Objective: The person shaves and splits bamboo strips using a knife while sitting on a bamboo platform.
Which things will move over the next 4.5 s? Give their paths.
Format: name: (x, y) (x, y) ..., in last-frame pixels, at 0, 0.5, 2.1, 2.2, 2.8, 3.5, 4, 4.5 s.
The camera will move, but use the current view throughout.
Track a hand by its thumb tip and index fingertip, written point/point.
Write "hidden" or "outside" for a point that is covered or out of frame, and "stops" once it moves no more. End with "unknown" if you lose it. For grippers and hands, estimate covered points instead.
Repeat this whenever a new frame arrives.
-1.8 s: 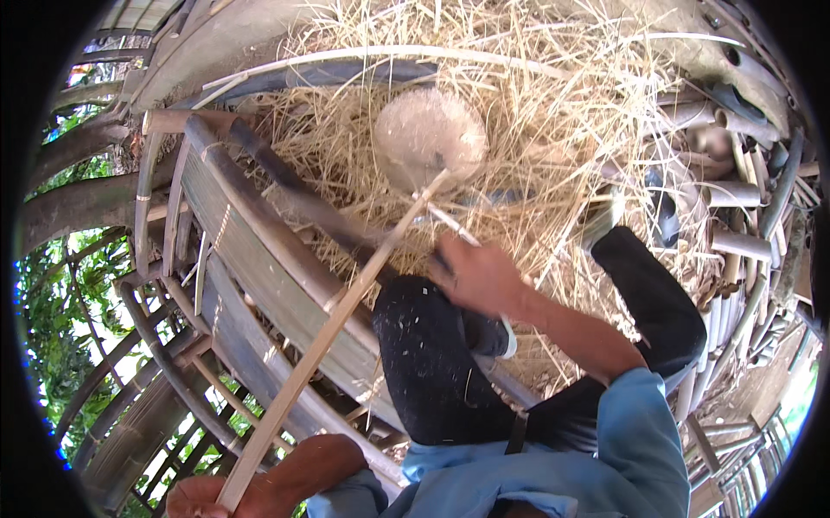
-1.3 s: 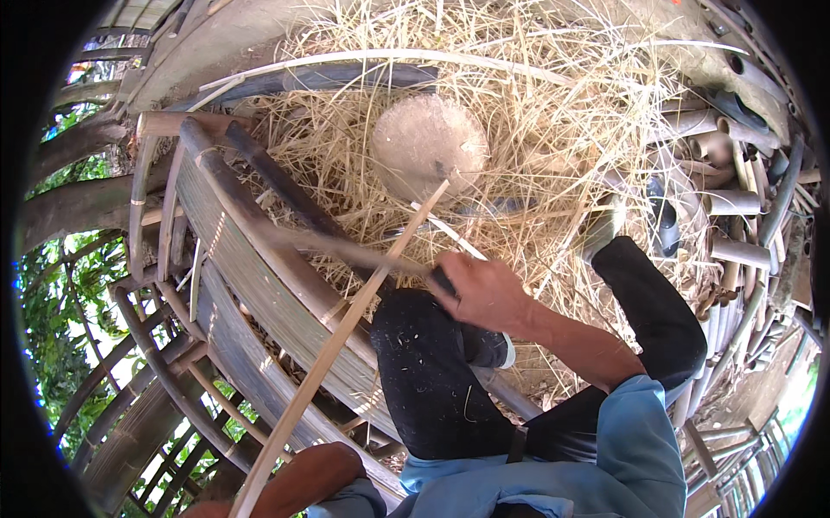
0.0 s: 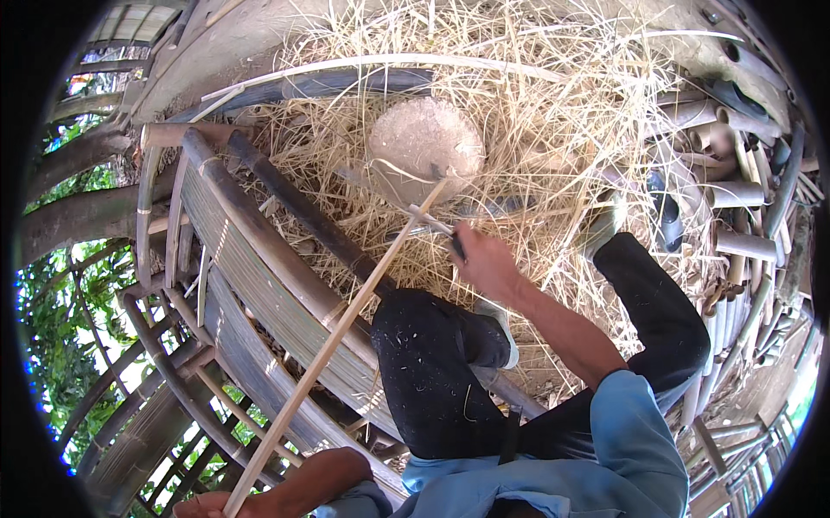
long knife with black handle: (405, 210) (374, 235) (442, 190) (448, 184) (338, 263) (446, 168) (436, 203) (454, 176)
long thin bamboo strip: (340, 330) (345, 324) (339, 317) (338, 319) (338, 317) (343, 307) (343, 307) (293, 360)
right hand: (450, 249)/(462, 239) (449, 248)/(457, 236) (473, 225)/(480, 215) (480, 219)/(487, 209) (418, 280)/(428, 262) (480, 214)/(488, 205) (466, 230)/(476, 218) (482, 223)/(492, 212)

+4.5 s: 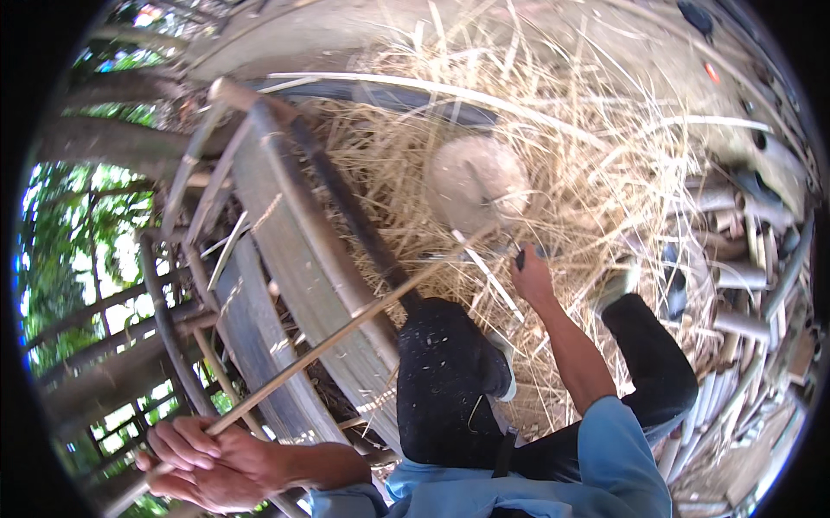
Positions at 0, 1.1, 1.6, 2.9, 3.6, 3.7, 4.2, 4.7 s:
long knife with black handle: (495, 214) (557, 243) (558, 250) (548, 265) (513, 234) (488, 222) (370, 354) (416, 459)
long thin bamboo strip: (340, 334) hidden (262, 373) (306, 393) (324, 371) (325, 362) (325, 401) (383, 487)
right hand: (512, 260)/(522, 253) (544, 284)/(559, 279) (548, 280)/(557, 287) (538, 296)/(548, 299) (521, 291)/(534, 282) (506, 288)/(519, 273) (396, 346)/(381, 338) (388, 422)/(391, 426)

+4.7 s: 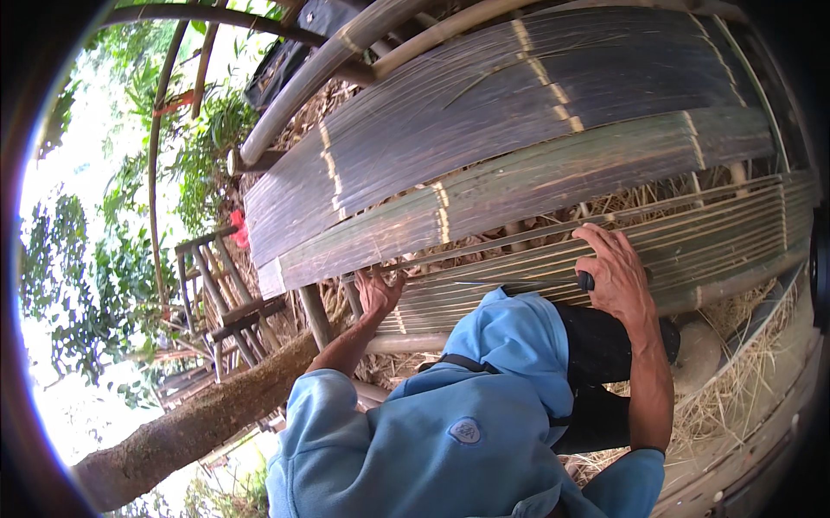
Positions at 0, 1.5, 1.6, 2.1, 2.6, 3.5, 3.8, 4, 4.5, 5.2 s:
long knife with black handle: (532, 282) (629, 287) (667, 258) (722, 293) (738, 358) (624, 490) (636, 490) (646, 466) (625, 410) (716, 433)
long thin bamboo strip: (499, 242) (695, 214) stops
long thin bamboo strip: hidden hidden hidden (685, 221) (763, 192) (665, 415) (677, 410) (734, 411) (731, 453) (669, 481)
left hand: (404, 278)/(381, 257) (437, 287)/(440, 264) (482, 266)/(484, 258) (524, 199)/(536, 187) (710, 232)/(714, 206) (689, 427)/(693, 404) (756, 380)/(737, 391) unknown
right hand: (594, 274)/(588, 273) (634, 331)/(643, 316) (649, 330)/(663, 321) (672, 347)/(675, 345) (693, 372)/(700, 365) (617, 499)/(626, 477) (625, 502)/(634, 476) (631, 476)/(642, 459) (599, 400)/(604, 404) (625, 444)/(632, 457)

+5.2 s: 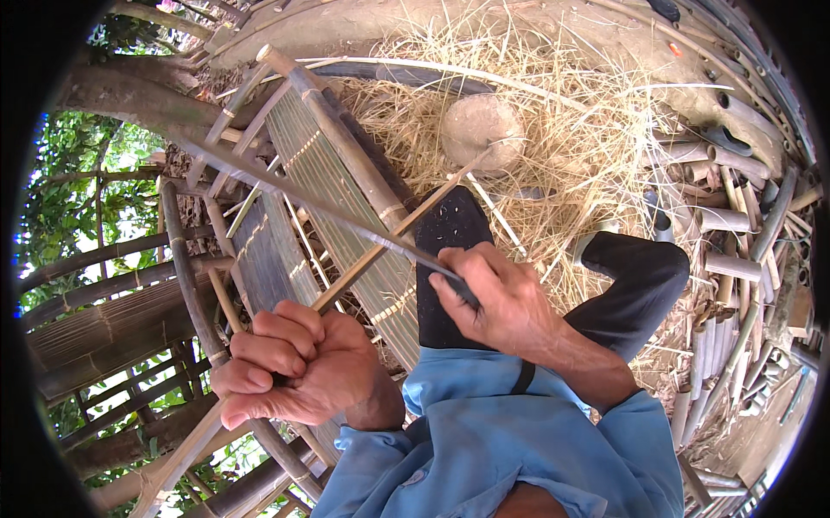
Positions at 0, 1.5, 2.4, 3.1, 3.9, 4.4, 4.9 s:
long knife with black handle: (340, 218) (425, 188) (465, 157) (381, 188) (459, 164) (462, 173) (497, 176)
long thin bamboo strip: (340, 287) (360, 226) (342, 223) (344, 235) (361, 216) (359, 208) (336, 199)
left hand: (225, 432)/(265, 379) (169, 372)/(216, 358) (178, 392)/(216, 350) (205, 417)/(233, 361) (181, 387)/(230, 362) (160, 343)/(202, 338) (162, 332)/(140, 282)
right hand: (442, 281)/(452, 257) (472, 214)/(478, 209) (492, 221)/(503, 209) (453, 247)/(450, 234) (480, 206)/(480, 196) (504, 197)/(503, 185) (506, 202)/(512, 193)

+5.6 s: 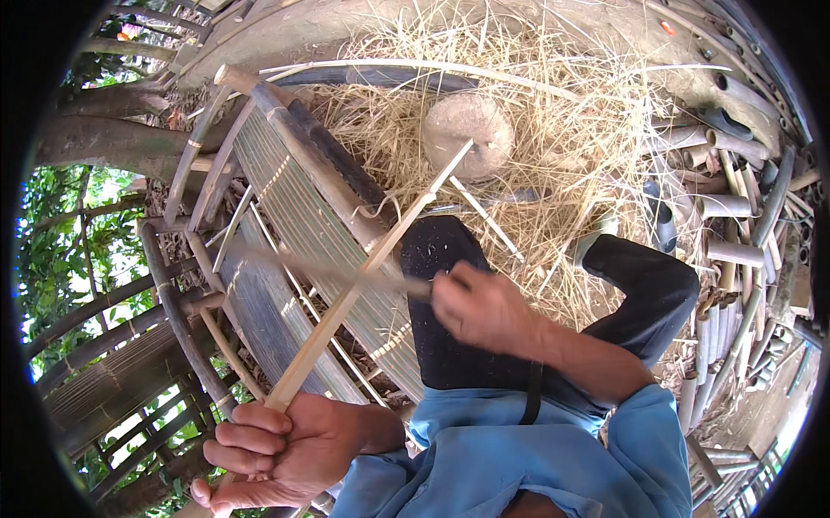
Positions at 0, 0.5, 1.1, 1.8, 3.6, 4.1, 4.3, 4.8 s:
long knife with black handle: (353, 276) (428, 190) (499, 164) (321, 272) (437, 193) (465, 183) (498, 159) (623, 106)
long thin bamboo strip: (335, 317) (342, 279) (318, 266) (332, 348) (342, 275) (346, 269) (273, 212) outside
left hand: (217, 506)/(197, 481) (185, 474)/(186, 463) (168, 473)/(159, 435) outside/(263, 496) (175, 510)/(205, 477) outside/(211, 477) (132, 375)/(145, 313) (372, 21)/(372, 6)
right hand: (446, 283)/(455, 274) (474, 221)/(478, 211) (525, 201)/(529, 190) (431, 328)/(439, 318) (470, 223)/(479, 213) (497, 234)/(497, 222) (532, 209)/(538, 196) (623, 174)/(636, 175)

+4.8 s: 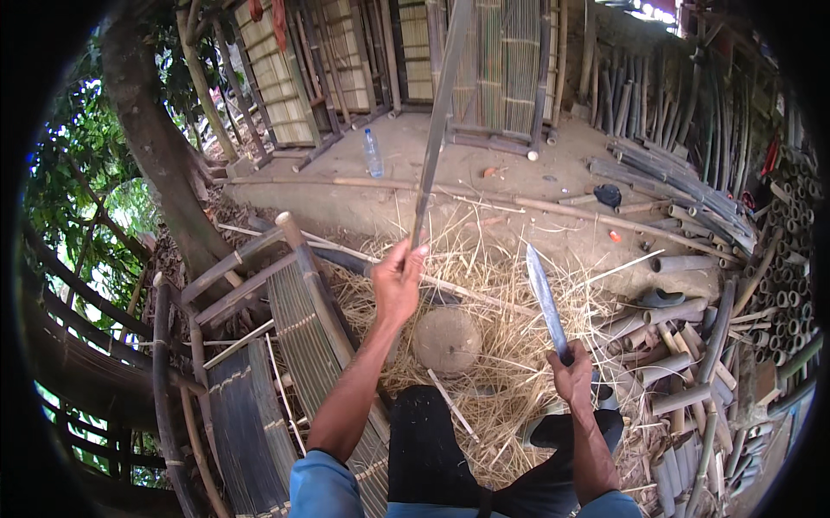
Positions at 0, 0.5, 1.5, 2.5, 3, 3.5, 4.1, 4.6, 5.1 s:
long knife with black handle: (550, 311) (512, 302) (579, 259) (547, 296) (499, 330) (469, 368) (517, 322) (536, 335) (469, 395)
long thin bamboo strip: (425, 188) (460, 304) (505, 341) (463, 359) (475, 354) (455, 388) (470, 384) (493, 395) (477, 355)
left hand: (420, 254)/(420, 243) (448, 360)/(452, 343) (425, 472)/(428, 467) (409, 471)/(420, 461) (429, 473)/(431, 454) (438, 446)/(444, 422) (421, 481)/(430, 463) (422, 476)/(428, 452) (438, 422)/(443, 414)
right hand: (548, 355)/(559, 355) (525, 345)/(531, 353) (589, 284)/(604, 305) (564, 325)/(577, 332) (515, 357)/(525, 363) (488, 397)/(504, 398) (530, 353)/(543, 369) (521, 355)/(517, 369) (486, 406)/(500, 396)

